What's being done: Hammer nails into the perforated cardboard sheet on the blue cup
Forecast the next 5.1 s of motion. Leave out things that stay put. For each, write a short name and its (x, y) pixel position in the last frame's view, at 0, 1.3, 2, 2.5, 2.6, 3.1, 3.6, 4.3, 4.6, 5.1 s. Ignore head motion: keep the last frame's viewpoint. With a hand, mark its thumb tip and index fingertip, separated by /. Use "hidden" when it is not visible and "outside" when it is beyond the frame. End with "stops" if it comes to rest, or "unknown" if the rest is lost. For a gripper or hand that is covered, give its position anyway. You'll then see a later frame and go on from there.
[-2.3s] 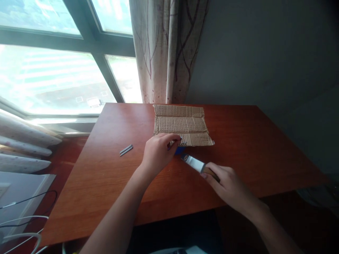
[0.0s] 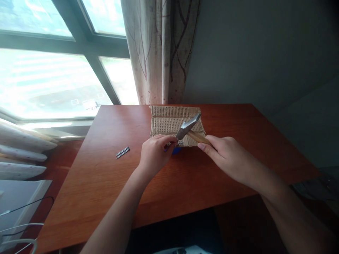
wooden-handled hammer: (200, 140) (200, 140) (198, 143) (196, 144) (197, 144) (254, 119) (255, 124) (253, 125) stops
left hand: (173, 143)/(177, 144) (176, 144)/(177, 144) (175, 145)/(177, 144) (175, 145)/(177, 144) (176, 145)/(177, 143) (161, 139)/(163, 134) (127, 150)/(126, 150) (126, 153)/(124, 156) (125, 152)/(123, 157) (123, 152)/(122, 157)
right hand: (199, 142)/(209, 155) (196, 145)/(205, 156) (196, 148)/(205, 159) (195, 149)/(204, 159) (196, 148)/(205, 159) (234, 121)/(237, 139) (241, 123)/(238, 142) (235, 127)/(235, 144) stops

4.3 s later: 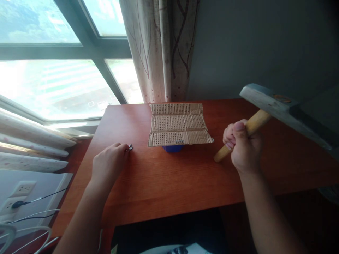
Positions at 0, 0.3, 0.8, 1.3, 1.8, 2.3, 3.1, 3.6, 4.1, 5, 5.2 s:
wooden-handled hammer: (258, 121) (257, 120) (257, 122) (256, 123) (261, 124) (257, 125) (237, 124) (200, 130) (197, 133) (197, 132) (195, 136)
steel nail: hidden hidden (130, 147) (137, 145) (171, 137) (174, 137) (174, 138) stops
left hand: (129, 150)/(127, 153) (128, 149)/(126, 154) (125, 149)/(125, 154) (136, 147)/(136, 146) (170, 140)/(170, 138) (172, 140)/(173, 138) (172, 140)/(174, 139) stops
right hand: (237, 123)/(238, 142) (235, 123)/(237, 142) (235, 124)/(237, 142) (233, 125)/(236, 142) (237, 126)/(239, 144) (233, 127)/(237, 144) (220, 129)/(224, 142) (200, 137)/(213, 148) (196, 141)/(212, 151) (195, 140)/(207, 150) (194, 142)/(204, 150)

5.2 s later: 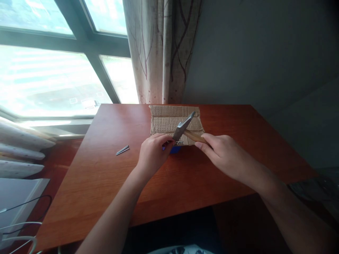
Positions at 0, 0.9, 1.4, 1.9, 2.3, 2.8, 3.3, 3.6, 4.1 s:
wooden-handled hammer: (196, 138) (193, 140) (193, 141) (193, 141) (192, 142) (245, 125) (256, 126) stops
left hand: (172, 143)/(175, 143) (171, 146)/(172, 144) (171, 146)/(172, 143) (170, 146)/(171, 141) (170, 146)/(171, 142) (170, 146)/(171, 143) (149, 134)/(154, 127) (125, 132)/(129, 125) (126, 149)/(129, 148)
right hand: (195, 143)/(204, 151) (193, 144)/(203, 153) (192, 146)/(203, 154) (192, 146)/(202, 154) (192, 147)/(201, 154) (224, 124)/(227, 135) (240, 119)/(236, 136) stops

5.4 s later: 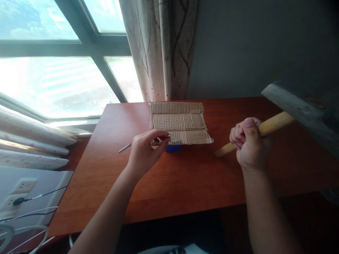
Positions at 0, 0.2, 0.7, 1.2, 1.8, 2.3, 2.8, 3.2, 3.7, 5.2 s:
wooden-handled hammer: (274, 124) (273, 125) (273, 124) (273, 124) (273, 124) (273, 124) (225, 128) (197, 129) (195, 129) (201, 137)
right hand: (246, 118)/(245, 137) (245, 119)/(246, 138) (246, 119)/(245, 138) (246, 118)/(246, 137) (246, 119)/(247, 137) (245, 119)/(245, 138) (216, 136)/(223, 140) (194, 136)/(210, 148) (190, 137)/(205, 148) (199, 144)/(211, 155)

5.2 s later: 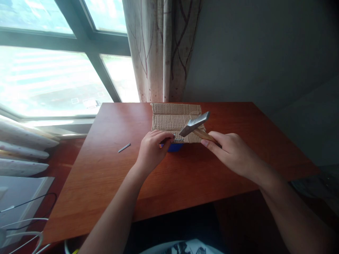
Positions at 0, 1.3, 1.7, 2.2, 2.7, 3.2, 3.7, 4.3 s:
wooden-handled hammer: (203, 135) (204, 146) (195, 134) (194, 134) (194, 132) (192, 136) (192, 136) (241, 119)
left hand: (172, 139)/(174, 140) (171, 140)/(174, 141) (171, 140)/(173, 143) (172, 139)/(174, 141) (172, 139)/(174, 141) (172, 141)/(175, 140) (172, 143)/(173, 136) (167, 138)/(169, 132)
right hand: (202, 141)/(213, 151) (201, 151)/(208, 161) (193, 140)/(200, 149) (192, 138)/(198, 148) (192, 138)/(202, 148) (191, 141)/(197, 150) (190, 142)/(198, 150) (221, 117)/(228, 133)

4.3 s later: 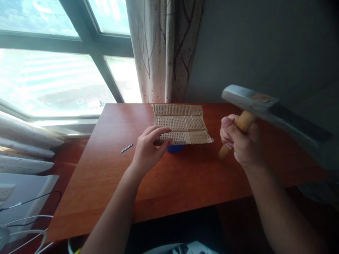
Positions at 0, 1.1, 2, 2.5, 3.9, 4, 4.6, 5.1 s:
wooden-handled hammer: (245, 121) (262, 126) (262, 126) (261, 126) (201, 132) (200, 130) (194, 133) (194, 135)
steel nail: (127, 149) (131, 148) (173, 138) (173, 138) (174, 139) stops
left hand: (169, 139)/(171, 133) (131, 148)/(131, 150) (171, 141)/(171, 139) (172, 140)/(171, 138) (172, 141)/(174, 141) stops
right hand: (224, 119)/(231, 135) (240, 121)/(240, 137) (240, 122)/(239, 140) (238, 122)/(238, 139) (199, 136)/(210, 147) (199, 135)/(211, 146) (193, 138)/(205, 148) (191, 139)/(199, 148)

